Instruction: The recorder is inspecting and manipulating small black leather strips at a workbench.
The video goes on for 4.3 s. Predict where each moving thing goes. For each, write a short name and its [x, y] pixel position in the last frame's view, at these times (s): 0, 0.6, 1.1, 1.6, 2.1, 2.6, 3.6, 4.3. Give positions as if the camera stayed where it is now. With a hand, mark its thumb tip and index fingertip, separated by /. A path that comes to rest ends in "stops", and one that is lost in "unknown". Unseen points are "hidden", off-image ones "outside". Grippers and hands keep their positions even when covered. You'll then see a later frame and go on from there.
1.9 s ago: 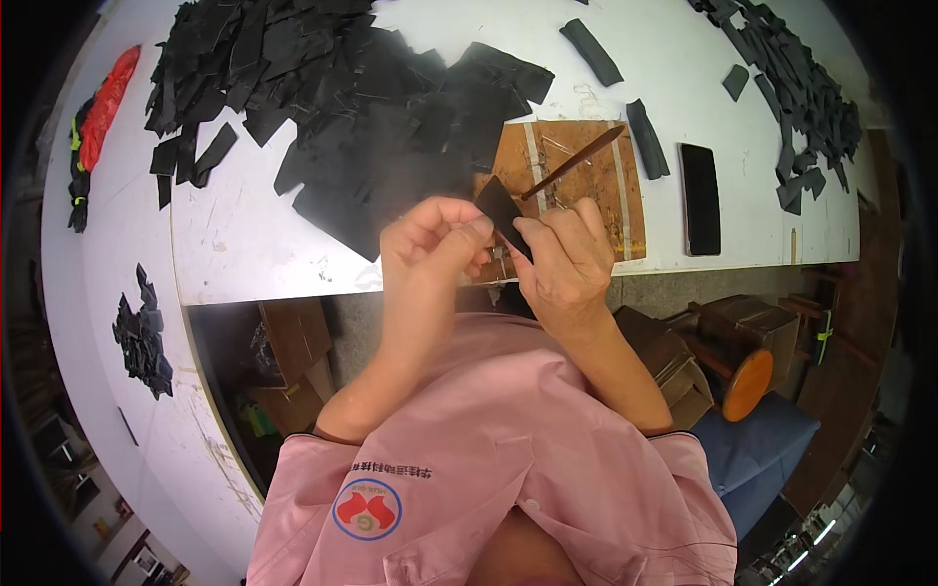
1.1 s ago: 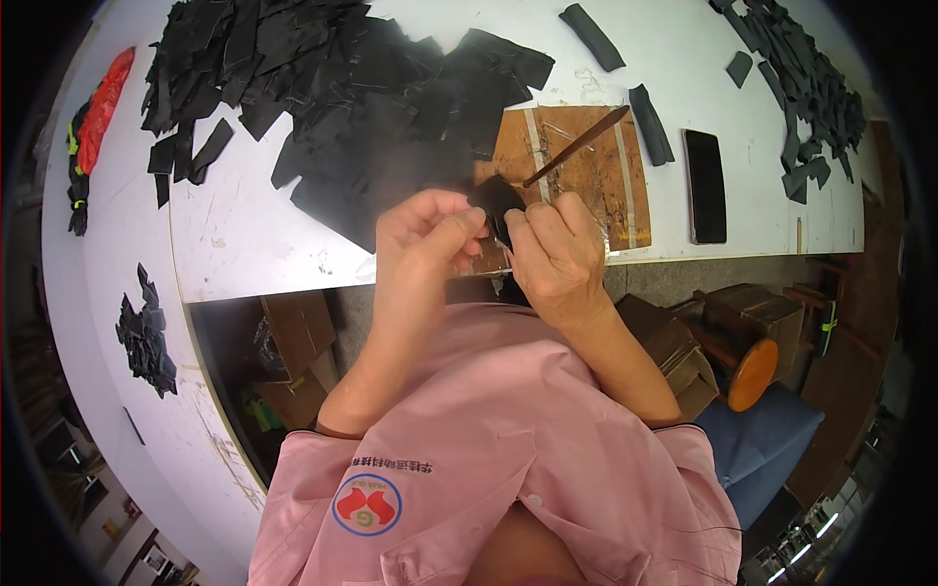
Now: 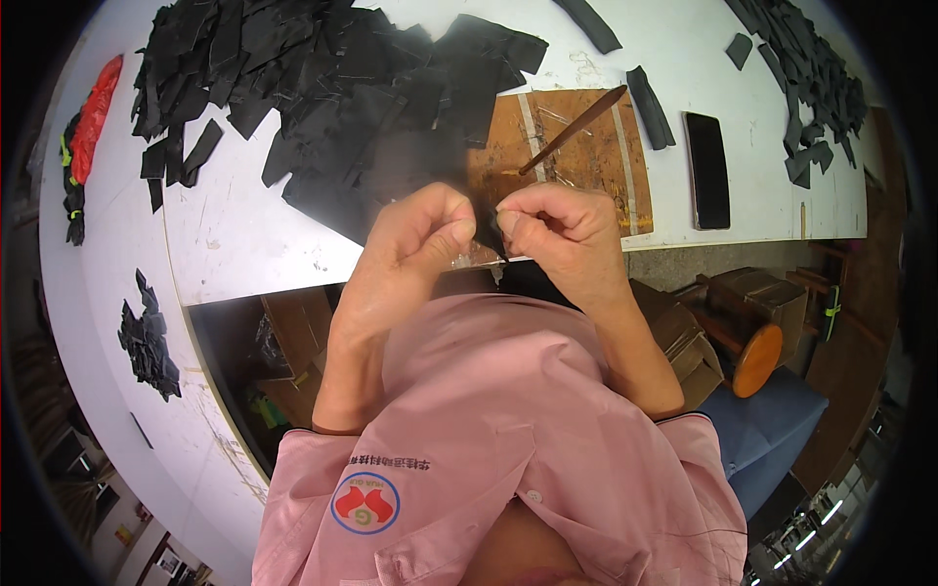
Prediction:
black leather strip: [488, 230] [482, 225] [477, 226] [482, 201] [475, 214] [460, 186] [534, 217] [558, 109]
left hand: [473, 228]/[466, 236] [467, 219]/[470, 219] [463, 220]/[466, 217] [456, 209]/[460, 212] [454, 214]/[451, 216] [448, 199]/[444, 187] [510, 235]/[520, 193] [496, 96]/[549, 61]
right hand: [510, 223]/[501, 216] [492, 222]/[489, 224] [488, 224]/[481, 225] [492, 220]/[489, 219] [493, 220]/[496, 218] [494, 209]/[492, 191] [548, 207]/[553, 212] [562, 85]/[561, 121]

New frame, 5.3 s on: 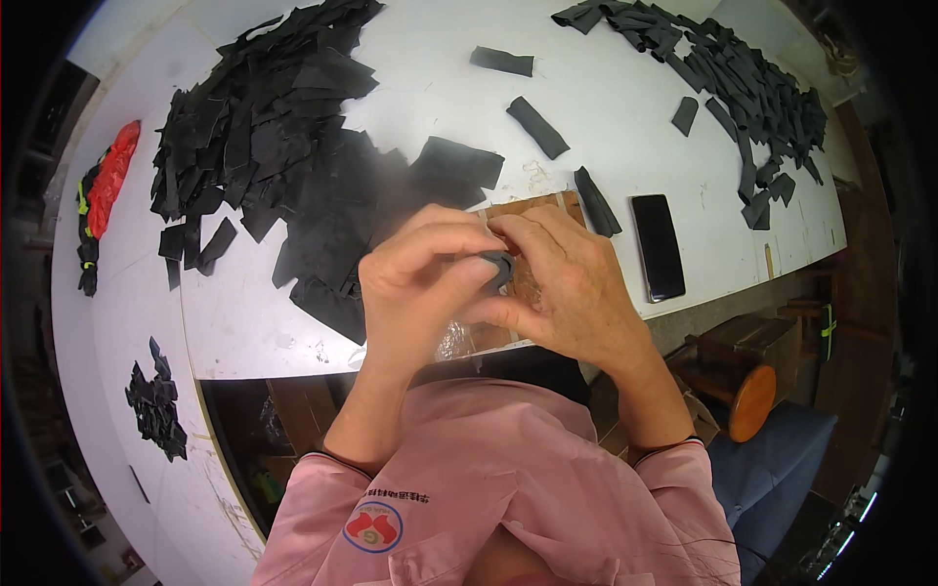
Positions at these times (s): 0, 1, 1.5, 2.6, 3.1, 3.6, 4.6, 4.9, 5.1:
black leather strip: [497, 270] [487, 259] [465, 250] [656, 120] stops
black leather strip: [463, 161] [463, 161] [463, 161] [428, 311] [470, 377] [443, 338] [467, 336] [487, 289] [465, 259]
left hand: [484, 268]/[489, 256] [463, 255]/[473, 230] [434, 208]/[455, 205] [408, 355]/[398, 333] [432, 350]/[433, 344] [432, 335]/[426, 332] [471, 356]/[466, 318] [463, 274]/[472, 231] [423, 214]/[474, 181]
right hand: [475, 306]/[504, 243] [485, 279]/[510, 270] [476, 285]/[509, 277] [424, 299]/[423, 304] [448, 363]/[487, 357] [455, 337]/[459, 325] [488, 327]/[493, 330] [511, 255]/[519, 269] [506, 215]/[509, 244]

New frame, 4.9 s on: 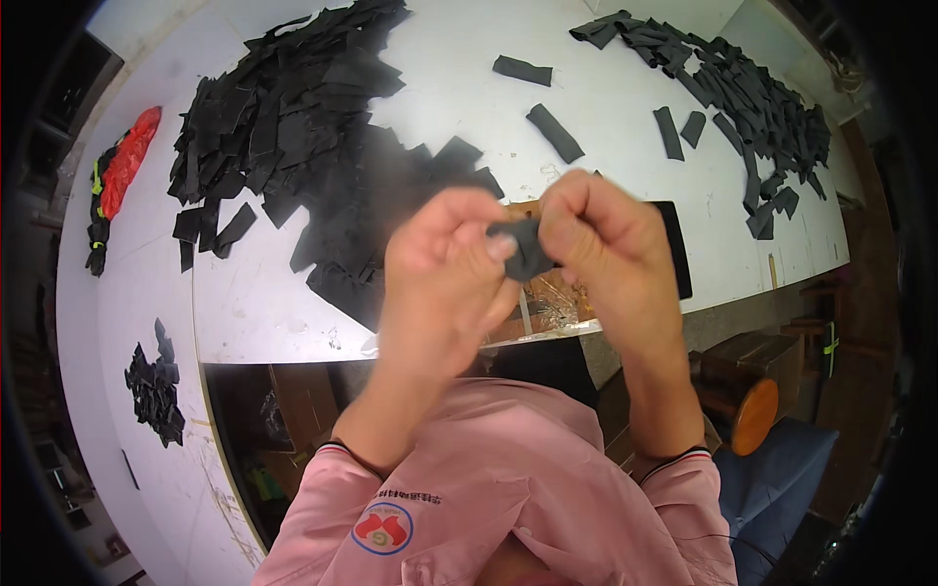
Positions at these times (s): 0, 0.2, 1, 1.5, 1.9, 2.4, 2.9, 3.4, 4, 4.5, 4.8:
black leather strip: [522, 248] [498, 226] [507, 244] [526, 249] [526, 260] [470, 223] [433, 230] [598, 156] [690, 123] stops
black leather strip: hidden hidden hidden hidden hidden hidden hidden hidden [415, 217] [452, 240] [452, 237]
left hand: [499, 235]/[507, 198] [461, 184]/[510, 155] [498, 251]/[501, 236] [540, 247]/[541, 236] [543, 249]/[546, 237] [342, 182]/[377, 169] [364, 196]/[379, 193] [444, 157]/[428, 150] [391, 184]/[387, 173] [413, 304]/[404, 276] [429, 298]/[420, 282]
right hand: [543, 220]/[548, 237] [536, 191]/[537, 219] [513, 258]/[537, 254] [512, 261]/[520, 253] [509, 264]/[511, 240] [461, 262]/[488, 259] [470, 266]/[500, 267] [628, 140]/[595, 166] [423, 270]/[438, 264] [447, 233]/[429, 248] [450, 233]/[434, 241]

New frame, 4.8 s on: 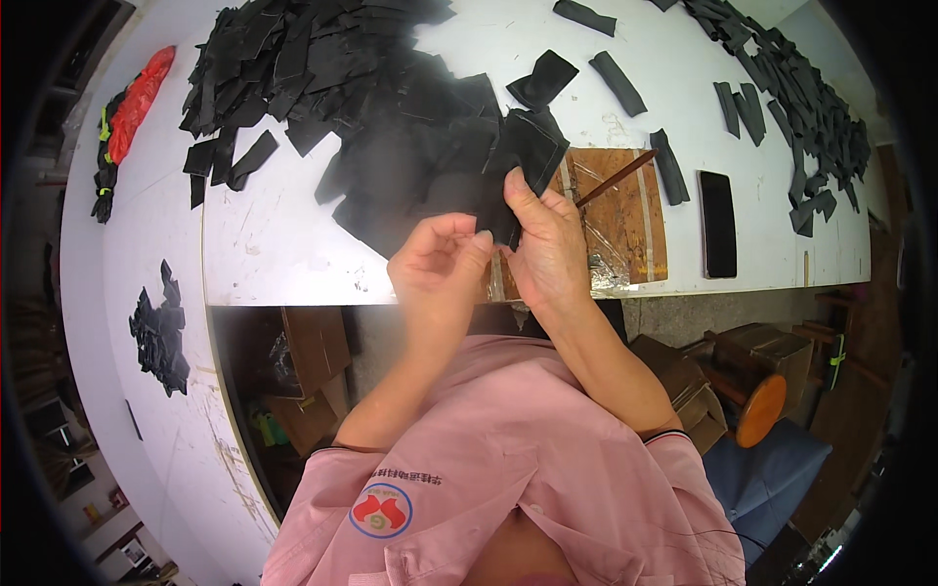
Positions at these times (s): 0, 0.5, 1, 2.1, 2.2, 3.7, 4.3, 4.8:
black leather strip: [520, 176] [503, 229] [491, 228] [495, 279] [490, 290] [576, 251] [547, 207] [593, 202]
left hand: [488, 241]/[478, 222] [474, 246]/[469, 238] [488, 244]/[486, 241] [471, 289]/[488, 223] [470, 303]/[497, 230] [602, 196]/[602, 131] [594, 183]/[588, 167] [636, 205]/[632, 186]
right hand: [519, 171]/[497, 178] [501, 243]/[513, 228] [491, 239]/[494, 228] [508, 236]/[506, 251] [510, 245]/[509, 256] [623, 171]/[624, 202] [599, 197]/[621, 183] [591, 207]/[593, 202]

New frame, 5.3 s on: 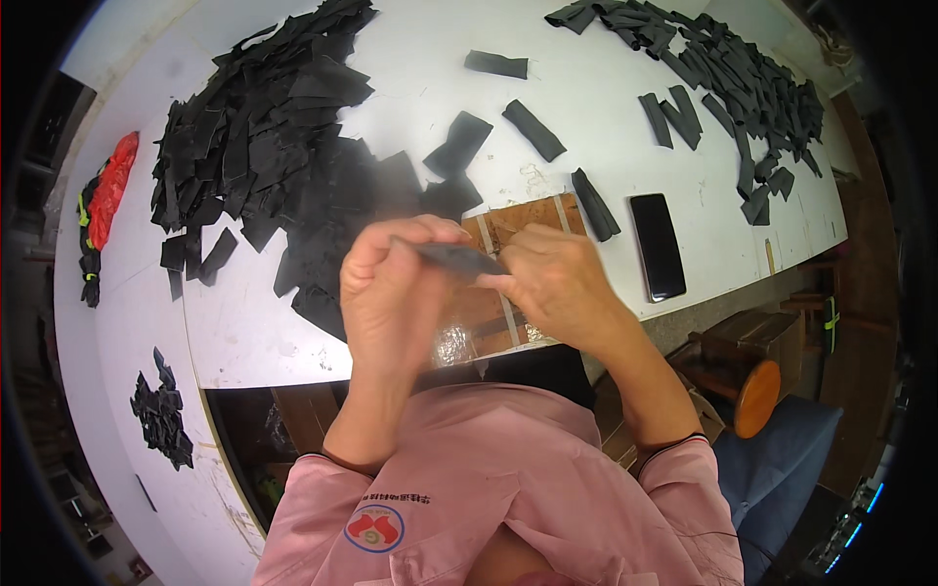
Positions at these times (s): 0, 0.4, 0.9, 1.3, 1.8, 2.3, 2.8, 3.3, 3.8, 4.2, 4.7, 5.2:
black leather strip: [451, 259] [530, 193] [621, 78] stops
black leather strip: [457, 145] [457, 145] [433, 149] [466, 303] [479, 331] [452, 310] [458, 302] [499, 370] [501, 295] [485, 266] stops
left hand: [412, 255]/[435, 242] [434, 145]/[420, 133] [421, 171]/[409, 153] [448, 331]/[426, 296] [439, 329]/[447, 330] [454, 329]/[454, 325] [451, 340]/[451, 311] [476, 397]/[488, 345] [472, 291]/[460, 263] [445, 253]/[479, 218] [457, 263]/[453, 215] [471, 278]/[466, 263]
right hand: [479, 287]/[510, 277] [524, 218]/[540, 236] [501, 321]/[502, 323] [452, 322]/[460, 321] [503, 333]/[495, 322] [473, 335]/[471, 321] [472, 328]/[474, 329] [503, 328]/[506, 334] [522, 274]/[526, 292] [502, 244]/[508, 273] [493, 241]/[498, 269] [487, 289]/[510, 273]

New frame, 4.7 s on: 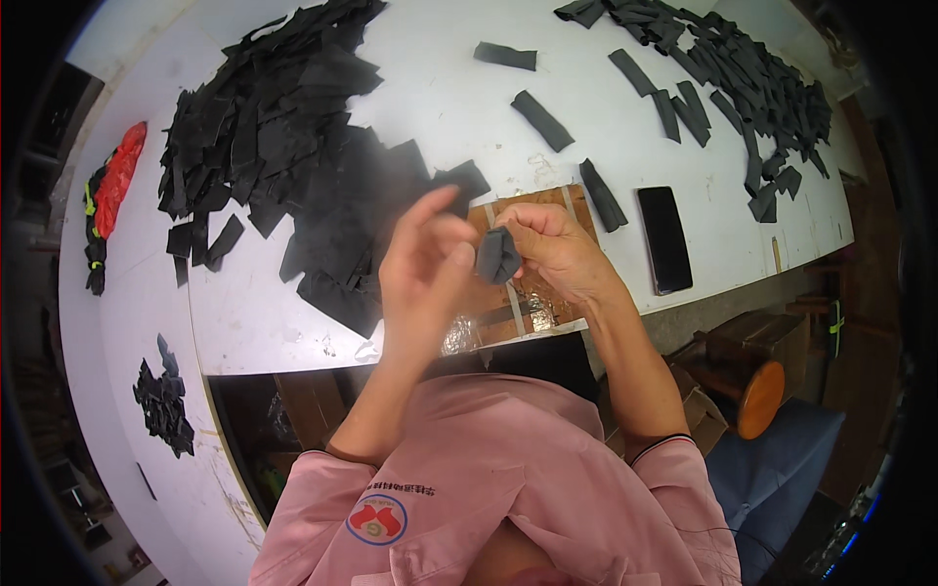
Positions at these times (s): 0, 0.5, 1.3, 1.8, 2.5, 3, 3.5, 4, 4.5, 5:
black leather strip: [497, 256] [492, 251] [521, 251] [474, 241] [535, 246] [670, 67] [616, 103] stops
black leather strip: hidden hidden hidden hidden hidden hidden [364, 212] [467, 309] [482, 318] [457, 316]
left hand: [462, 247]/[459, 200] [476, 262]/[472, 247] [538, 245]/[531, 247] [449, 238]/[465, 219] [543, 265]/[535, 266] [347, 161]/[330, 156] [340, 211]/[336, 216] [433, 324]/[419, 307] [448, 319]/[455, 327] [467, 331]/[467, 330]
right hand: [499, 227]/[504, 255] [492, 276]/[515, 260] [498, 272]/[502, 263] [488, 272]/[511, 256] [501, 265]/[503, 250] [626, 93]/[582, 125] [460, 306]/[454, 297] [453, 324]/[458, 316] [509, 329]/[499, 310] [477, 348]/[484, 326]

